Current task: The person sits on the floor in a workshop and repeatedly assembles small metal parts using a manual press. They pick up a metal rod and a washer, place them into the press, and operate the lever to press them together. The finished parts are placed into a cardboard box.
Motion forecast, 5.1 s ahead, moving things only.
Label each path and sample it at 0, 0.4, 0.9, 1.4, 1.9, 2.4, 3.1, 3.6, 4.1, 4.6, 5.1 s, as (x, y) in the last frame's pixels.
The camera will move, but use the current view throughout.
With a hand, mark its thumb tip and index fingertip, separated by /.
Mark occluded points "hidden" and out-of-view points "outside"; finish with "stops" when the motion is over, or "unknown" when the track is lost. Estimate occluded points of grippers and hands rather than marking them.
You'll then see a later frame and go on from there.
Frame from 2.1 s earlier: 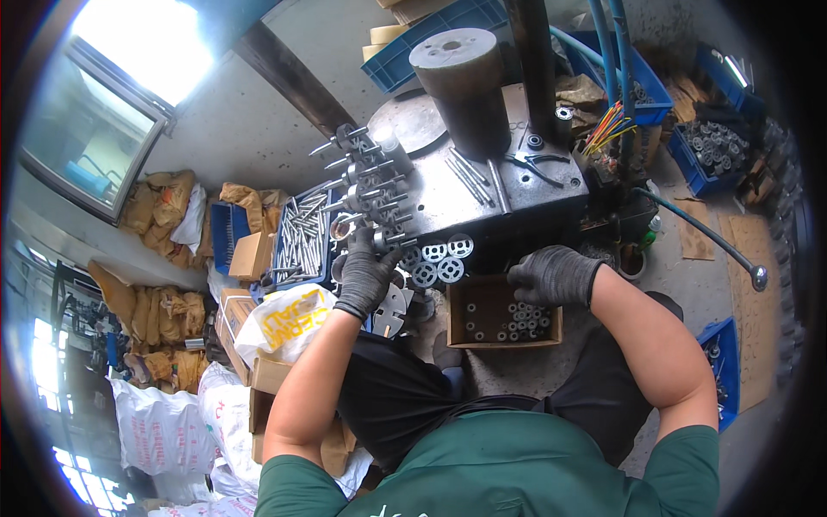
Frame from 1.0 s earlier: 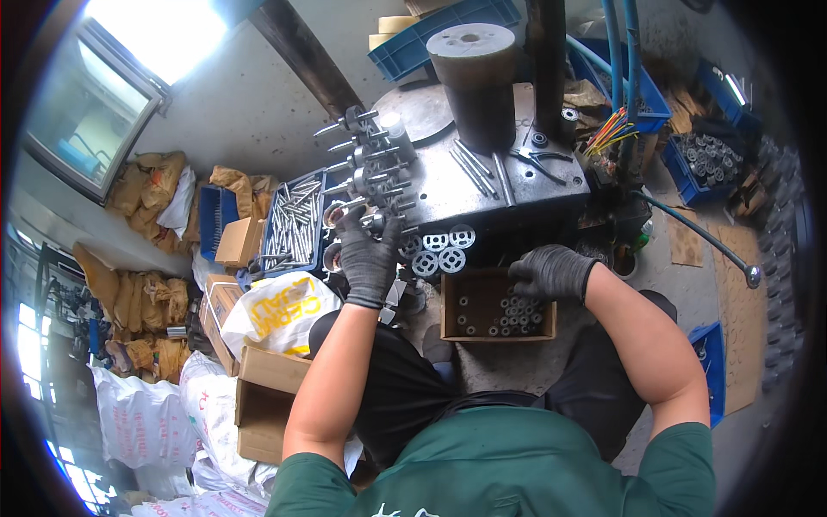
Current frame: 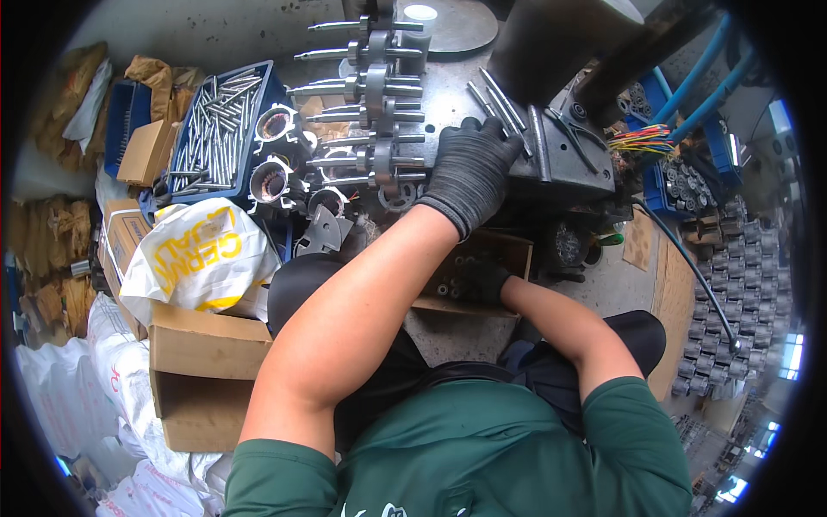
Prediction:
thin steel shaft: (482, 103) (486, 117) (495, 145) (558, 205) (564, 220) (564, 223) (575, 224) (585, 207) (619, 148) (579, 176) hidden
small metal washer: hidden hidden hidden hidden (574, 191) (580, 197) (594, 199) (575, 218) (579, 192) (583, 167) hidden
left hand: (494, 177)/(511, 141) (492, 176)/(502, 158) (492, 157)/(488, 133) (579, 221)/(578, 201) (570, 247)/(569, 219) (563, 258)/(558, 237) (567, 252)/(562, 234) (573, 244)/(574, 224) (542, 257)/(537, 228) (420, 229)/(419, 212) (426, 189)/(424, 178)
right hand: (461, 286)/(458, 272) (446, 289)/(442, 275) (511, 268)/(501, 253) (585, 202)/(569, 194) (586, 201)/(577, 183) (600, 198)/(588, 175) (610, 193)/(583, 180) (589, 201)/(562, 200) (616, 143)/(610, 130) (585, 164)/(564, 155) (483, 220)/(480, 214)

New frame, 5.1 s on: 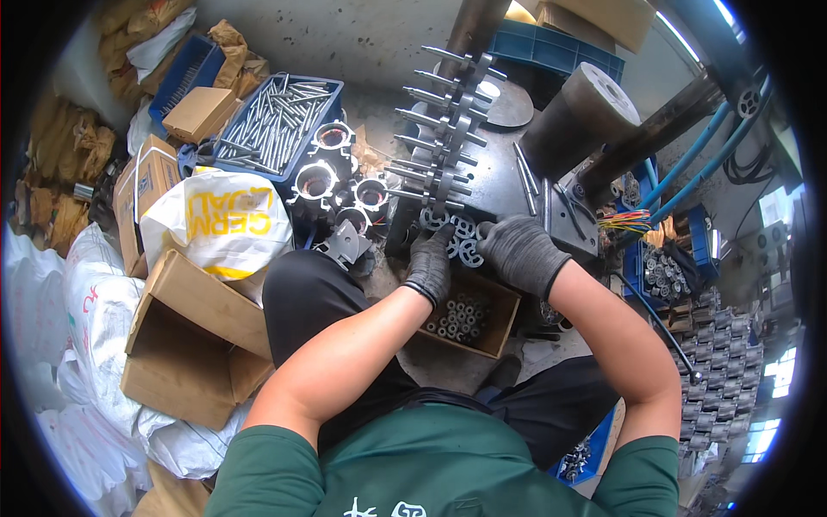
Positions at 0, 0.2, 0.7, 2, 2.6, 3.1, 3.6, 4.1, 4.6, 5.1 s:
thin steel shaft: hidden hidden hidden (530, 279) (539, 259) (543, 247) (540, 259) hidden hidden hidden
small metal washer: hidden hidden hidden (529, 283) (539, 259) (543, 247) (539, 260) hidden hidden hidden
perforated round metal rotor: (470, 253) (469, 252) (468, 251) (664, 183) (632, 98) (621, 92) stops
steel pressing sleeve tube: (547, 207) (547, 207) (547, 207) (547, 207) (547, 207) (550, 210) (567, 221) (564, 59) (587, 9) (607, 16)
press lever with ball knob: (662, 323) (662, 323) (662, 323) (662, 323) (662, 323) (662, 323) (668, 328) (692, 291) (688, 277) (685, 293)
left hand: (451, 226)/(449, 218) (451, 224)/(453, 220) (463, 228)/(453, 219) (535, 312)/(535, 304) (543, 286)/(542, 281) (548, 274)/(545, 260) (538, 281)/(545, 249) (605, 130)/(596, 106) (601, 60)/(604, 50) (605, 66)/(602, 56)
right hand: (494, 255)/(492, 251) (466, 259)/(469, 253) (467, 266)/(485, 252) (664, 187)/(656, 175) (628, 111)/(627, 95) (622, 107)/(624, 95) (678, 349)/(683, 339) (726, 254)/(740, 243) (720, 235)/(721, 233) (717, 269)/(721, 259)

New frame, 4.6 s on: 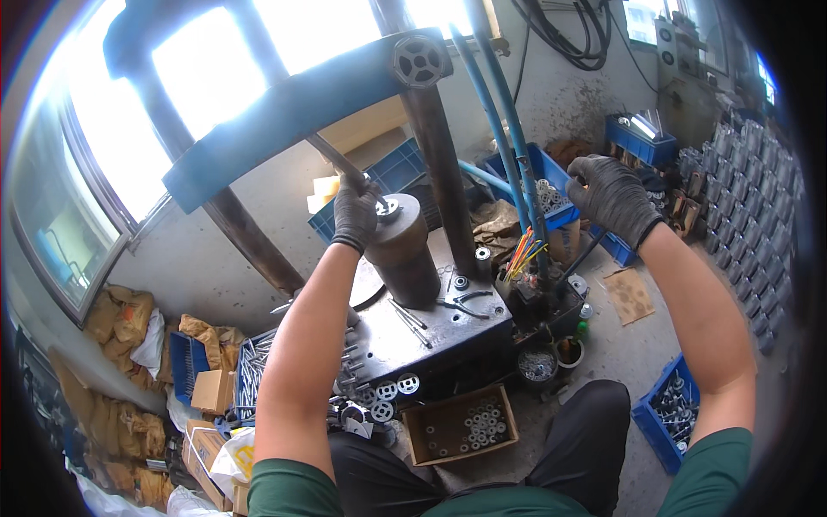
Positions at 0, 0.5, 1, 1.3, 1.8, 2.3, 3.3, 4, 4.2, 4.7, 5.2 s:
steel pressing sleeve tube: (335, 158) (349, 142) (354, 138) (354, 138) (360, 139) (365, 140) (366, 138) (365, 150) (367, 154) stops
press lever with ball knob: (588, 249) (591, 271) (598, 332) (598, 326) (603, 336) (602, 335) (607, 334) (604, 336) (604, 337) (604, 329) (603, 328)
left hand: (372, 185)/(366, 177) (379, 185)/(371, 181) (382, 185)/(373, 179) (383, 184)/(372, 177) (386, 184)/(375, 175) (391, 187)/(379, 176) (395, 182)/(383, 178) (374, 191)/(376, 178) (374, 190)/(378, 179) (379, 189)/(385, 179) (380, 193)/(385, 180)
right hand: (572, 182)/(577, 173) (597, 215)/(595, 198) (620, 390)/(618, 373) (623, 379)/(620, 361) (626, 399)/(630, 393) (629, 397)/(627, 392) (634, 400)/(630, 393) (625, 396)/(627, 390) (625, 395)/(630, 392) (629, 385)/(623, 375) (628, 377)/(624, 367)

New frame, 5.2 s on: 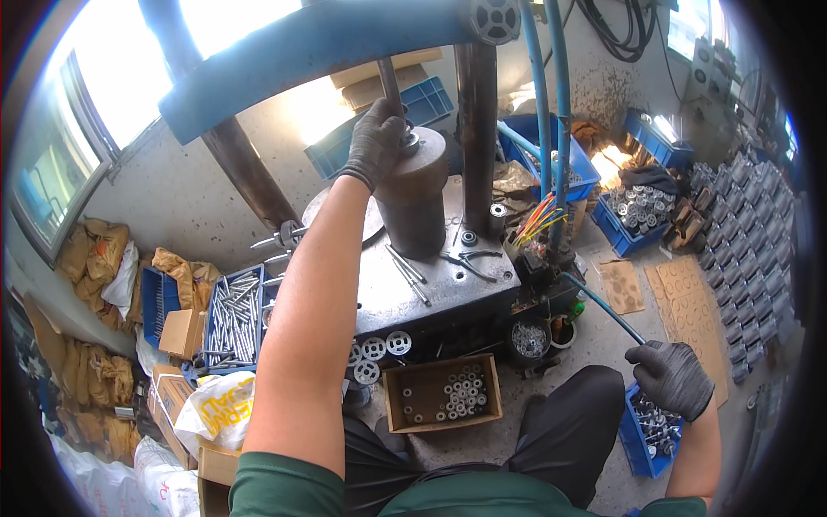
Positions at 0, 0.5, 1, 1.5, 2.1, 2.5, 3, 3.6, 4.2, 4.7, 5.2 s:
thin steel shaft: hidden hidden hidden (459, 361) (454, 369) (353, 367) (308, 322) (303, 332) stops
thin steel shaft: (412, 283) (412, 283) (412, 283) (412, 283) (412, 283) (412, 283) (412, 283) (412, 283) (407, 274) (410, 275) (424, 296)
perforated round metal rotor: (408, 141) (408, 141) (441, 262) (463, 357) (396, 364) (348, 366) (303, 323) (304, 332) stops
steel pressing sleeve tube: (390, 85) (388, 86) (485, 189) (444, 297) (435, 284) stops
press lever with ball knob: (615, 315) (623, 240) (617, 228) (622, 291) (630, 295) stops
left hand: (398, 124)/(406, 111) (405, 124)/(407, 105) (440, 173)/(447, 153) (465, 318)/(474, 331) (466, 365)/(462, 360) (338, 346)/(345, 348) (285, 319)/(289, 320) (419, 321)/(415, 292) (427, 315)/(422, 298) (428, 315)/(428, 299) (429, 311)/(429, 301)
right hand: (639, 372)/(635, 361) (645, 158)/(644, 152) (627, 145)/(629, 145) (660, 294)/(661, 287) (506, 338)/(504, 329) (468, 359)/(463, 347) (472, 365)/(466, 353) (473, 379)/(475, 369) (477, 403)/(465, 397) (448, 403)/(444, 389) (448, 396)/(438, 378)

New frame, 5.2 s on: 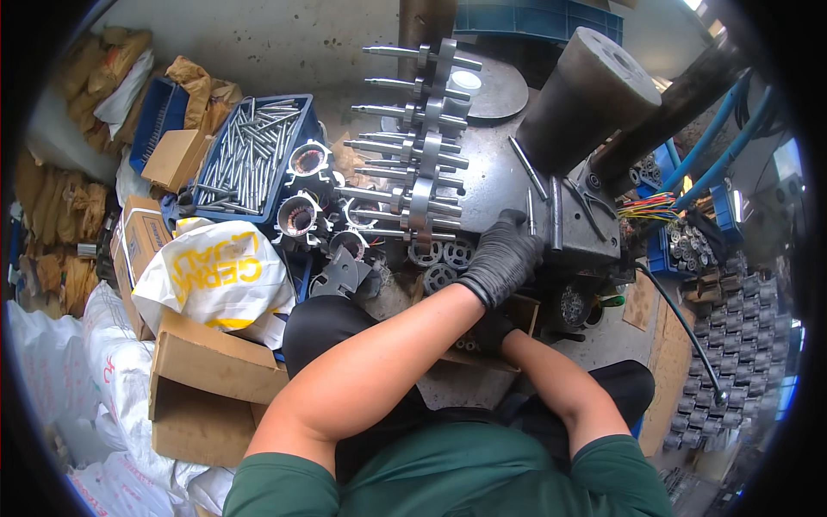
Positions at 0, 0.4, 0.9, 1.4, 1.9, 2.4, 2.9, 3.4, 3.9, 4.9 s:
thin steel shaft: (531, 216) (562, 258) (567, 290) (569, 289) (571, 265) (482, 281) hidden hidden hidden hidden
small metal washer: hidden hidden (583, 265) (587, 268) (564, 269) hidden hidden hidden hidden hidden
perforated round metal rotor: (439, 279) (439, 279) (439, 279) (439, 279) (439, 279) (439, 279) (439, 275) (439, 271) (438, 267) (584, 334)
left hand: (536, 237)/(529, 224) (570, 282)/(565, 266) (561, 325)/(559, 301) (559, 324)/(561, 301) (558, 306)/(545, 290) (411, 257)/(412, 251) (446, 248)/(441, 233) (424, 226)/(435, 227) (428, 226)/(430, 233) (429, 240)/(424, 232)
right hand: (464, 322)/(460, 299) (555, 294)/(547, 272) (602, 267)/(590, 244) (597, 259)/(575, 253) (582, 259)/(559, 250) (490, 295)/(491, 275) (447, 283)/(447, 269) (448, 289)/(449, 277) (446, 282)/(463, 261) (571, 356)/(574, 301)

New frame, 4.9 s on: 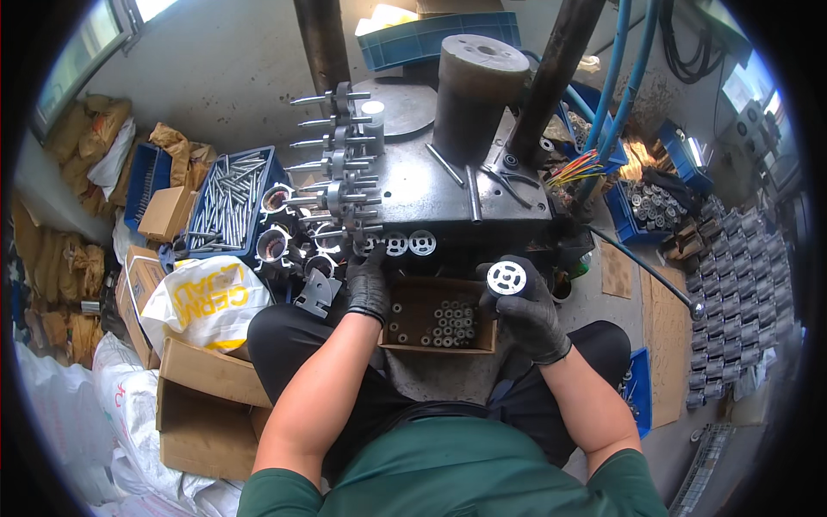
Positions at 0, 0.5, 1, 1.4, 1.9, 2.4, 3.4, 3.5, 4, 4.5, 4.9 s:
thin steel shaft: hidden (507, 282) (496, 272) (485, 247) (493, 236) (490, 233) hidden hidden hidden hidden hidden
small metal washer: hidden (507, 283) (494, 278) (485, 251) (493, 234) (490, 233) hidden hidden hidden hidden hidden
perforated round metal rotor: (505, 278) (530, 250) (564, 226) (552, 159) (502, 39) (491, 44) stops
steel pressing sleeve tube: (473, 193) (473, 193) (473, 193) (473, 193) (478, 195) (476, 195) (390, 21) outside outside outside outside
press lever with ball knob: (650, 265) (650, 265) (650, 265) (650, 265) (650, 265) (650, 265) (664, 219) (661, 204) (654, 200) (649, 258) (635, 265)
left hand: (380, 244)/(376, 239) (508, 311)/(506, 299) (500, 298)/(502, 294) (497, 267)/(501, 271) (502, 250)/(496, 236) (500, 252)/(497, 234) (474, 64)/(461, 39) (466, 34)/(454, 16) (474, 28)/(472, 14) (483, 34)/(481, 22) (479, 33)/(478, 18)
right hand: (503, 303)/(498, 258) (534, 259)/(521, 234) (562, 236)/(570, 215) (548, 172)/(553, 143) (490, 54)/(507, 42) (497, 55)/(507, 50) (688, 181)/(697, 167) (678, 144)/(688, 130) (675, 140)/(676, 135) (662, 294)/(662, 280) (648, 326)/(647, 309)

